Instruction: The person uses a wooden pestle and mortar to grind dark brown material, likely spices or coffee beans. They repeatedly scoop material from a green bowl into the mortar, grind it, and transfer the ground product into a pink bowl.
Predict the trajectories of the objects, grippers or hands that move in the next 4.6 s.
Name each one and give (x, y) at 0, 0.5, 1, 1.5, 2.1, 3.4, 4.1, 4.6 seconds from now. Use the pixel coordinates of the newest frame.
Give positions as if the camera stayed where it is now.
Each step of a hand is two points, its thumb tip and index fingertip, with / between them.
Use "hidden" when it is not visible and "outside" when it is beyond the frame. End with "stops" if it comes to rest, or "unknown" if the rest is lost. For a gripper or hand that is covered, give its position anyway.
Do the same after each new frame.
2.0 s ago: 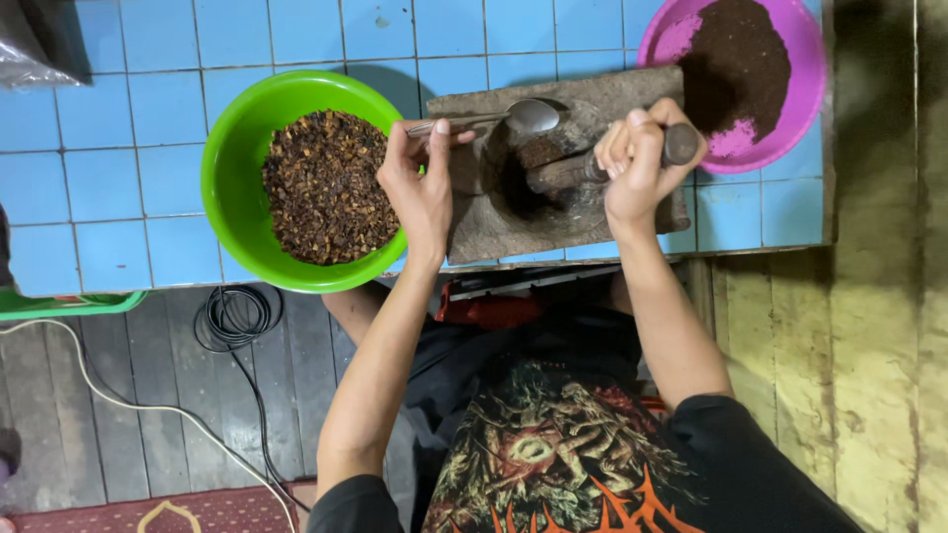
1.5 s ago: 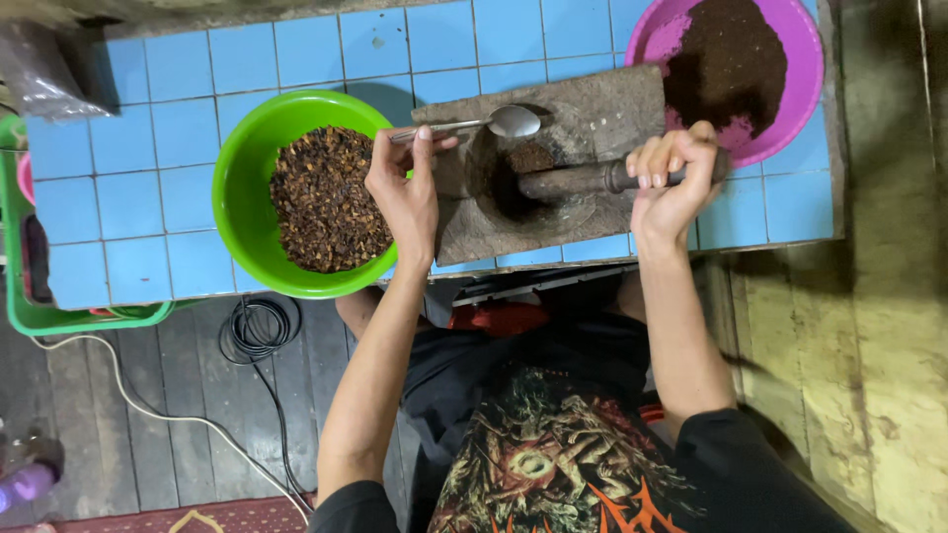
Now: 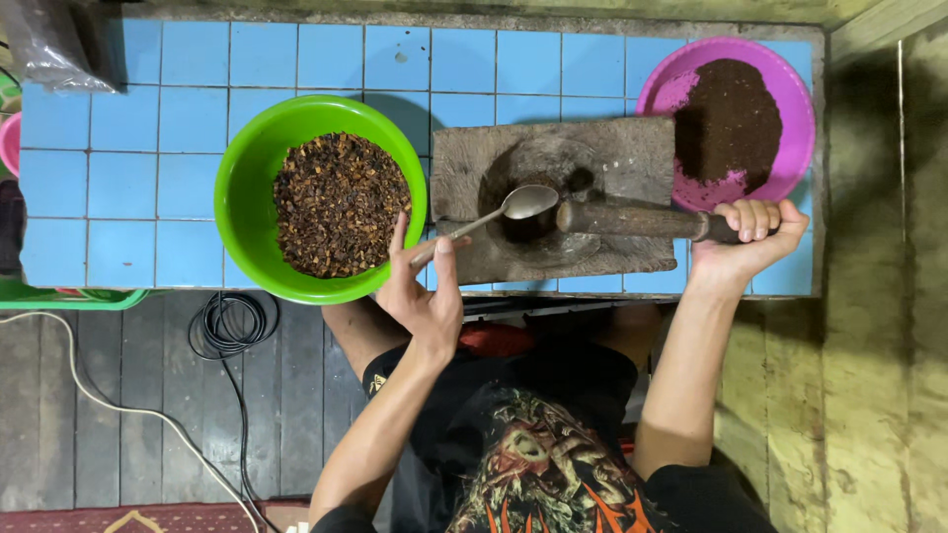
metal spoon: (486, 219) (495, 240) (498, 250) (510, 253) (511, 254) (507, 250) (506, 253) (512, 260)
left hand: (438, 242)/(441, 246) (477, 253)/(477, 260) (481, 270)/(481, 281) (498, 279)/(492, 298) (497, 285)/(492, 303) (493, 272)/(490, 292) (494, 279)/(489, 292) (499, 281)/(493, 303)

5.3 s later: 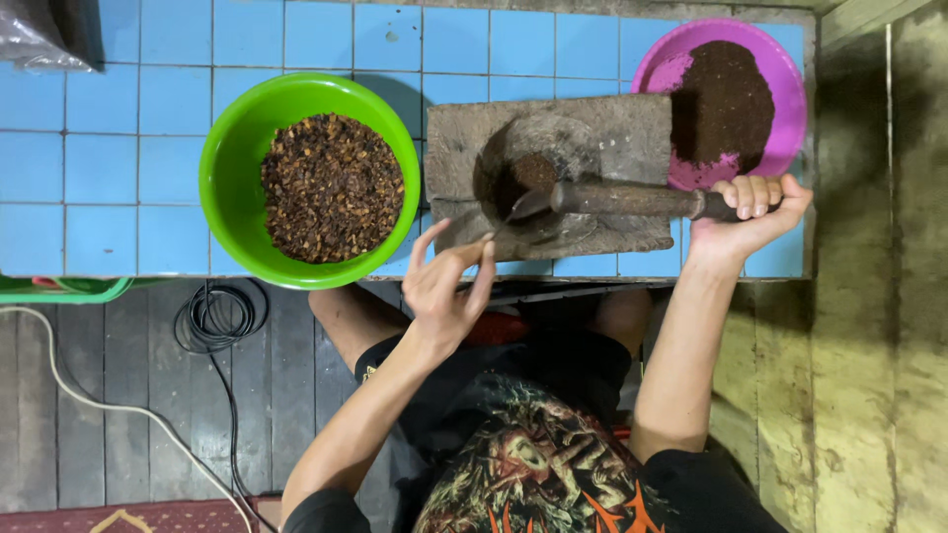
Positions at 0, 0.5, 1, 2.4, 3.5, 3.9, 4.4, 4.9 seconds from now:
left hand: (489, 246)/(487, 259) (489, 260)/(487, 276) (482, 257)/(478, 280) (483, 266)/(479, 280) (488, 259)/(484, 270) (480, 267)/(472, 280) (477, 258)/(473, 270) (482, 252)/(478, 267)

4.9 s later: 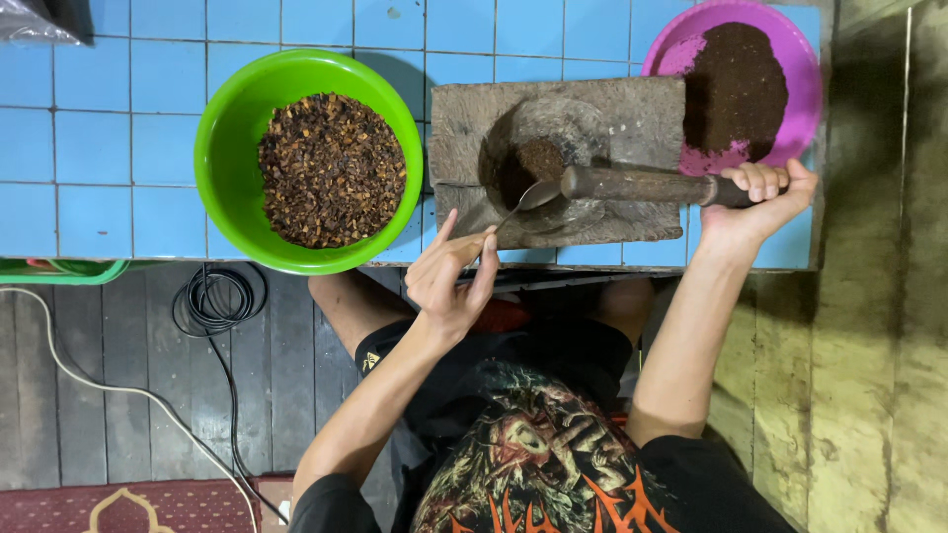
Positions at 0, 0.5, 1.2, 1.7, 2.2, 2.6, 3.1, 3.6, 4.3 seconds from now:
wooden pestle: (664, 187) (664, 188) (665, 186) (666, 188) (655, 150) (605, 172) (595, 170) (634, 174) (615, 168)
metal spoon: (505, 219) (503, 218) (475, 155) (484, 121) (479, 123) (480, 124) (482, 122) (480, 128) (483, 121)
left hand: (489, 239)/(484, 255) (483, 242)/(477, 260) (441, 167)/(433, 194) (454, 122)/(455, 116) (459, 120)/(451, 131) (462, 121)/(454, 121) (462, 121)/(454, 120) (459, 123)/(452, 125) (460, 118)/(452, 114)
right hand: (792, 163)/(781, 195) (792, 163)/(781, 193) (800, 165)/(785, 191) (811, 174)/(789, 199) (767, 121)/(736, 156) (678, 124)/(664, 168) (674, 122)/(658, 163) (733, 128)/(710, 165) (705, 120)/(684, 161)

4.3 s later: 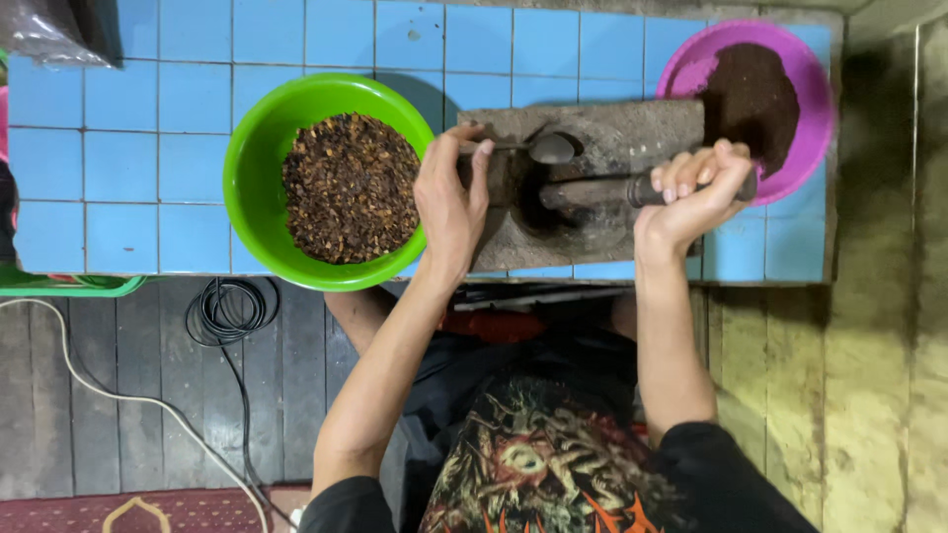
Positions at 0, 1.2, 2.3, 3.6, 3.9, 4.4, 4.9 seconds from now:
wooden pestle: (637, 190) (658, 206) (630, 205) (640, 204) (626, 204) (635, 175) (609, 160)
right hand: (727, 145)/(706, 183) (750, 162)/(728, 204) (694, 165)/(678, 201) (707, 175)/(685, 205) (673, 170)/(666, 205) (650, 157)/(660, 121) (601, 150)/(598, 107)

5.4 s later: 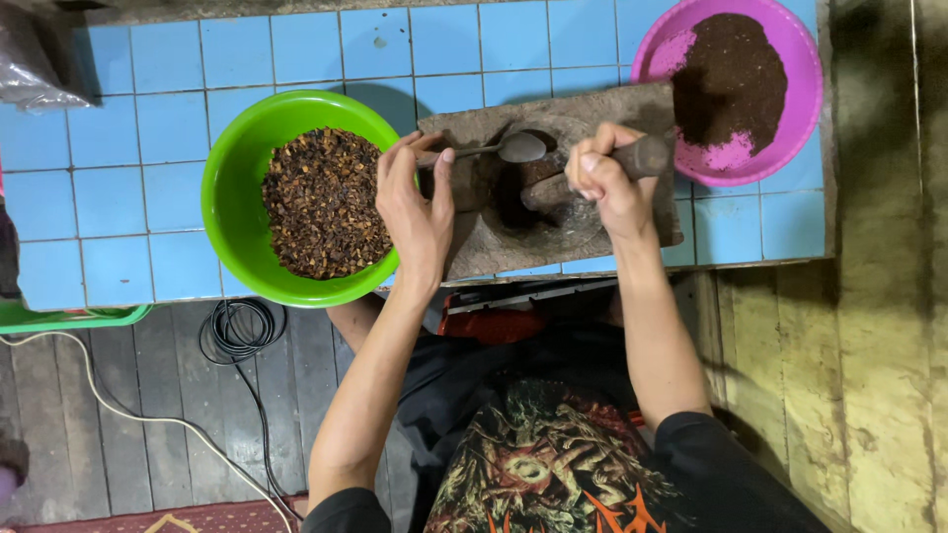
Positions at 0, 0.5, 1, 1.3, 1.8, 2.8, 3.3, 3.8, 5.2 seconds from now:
wooden pestle: (587, 176) (578, 164) (552, 185) (559, 176) (560, 184) (583, 176) (577, 180) (614, 172) (618, 162)
right hand: (586, 156)/(603, 177) (576, 163)/(576, 109) (508, 159)/(506, 138) (550, 179)/(552, 138) (520, 153)/(541, 170) (595, 126)/(600, 165) (585, 132)/(591, 173) (653, 126)/(656, 168) (660, 115)/(657, 153)

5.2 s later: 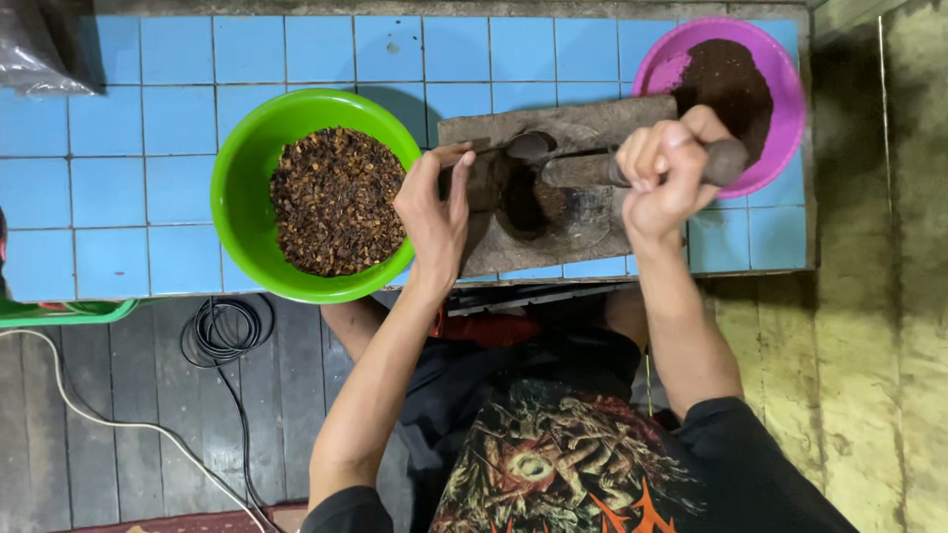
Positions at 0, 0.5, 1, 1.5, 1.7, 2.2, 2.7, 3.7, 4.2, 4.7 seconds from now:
wooden pestle: (633, 169) (622, 170) (607, 177) (620, 192) (605, 196) (628, 221) (623, 214) (585, 213) (594, 202) (584, 204)
right hand: (674, 126)/(669, 162) (668, 119)/(658, 158) (639, 126)/(639, 161) (654, 152)/(654, 185) (634, 155)/(632, 190) (670, 192)/(668, 221) (657, 179)/(657, 217) (591, 183)/(595, 221) (613, 160)/(617, 198) (590, 172)/(596, 204)

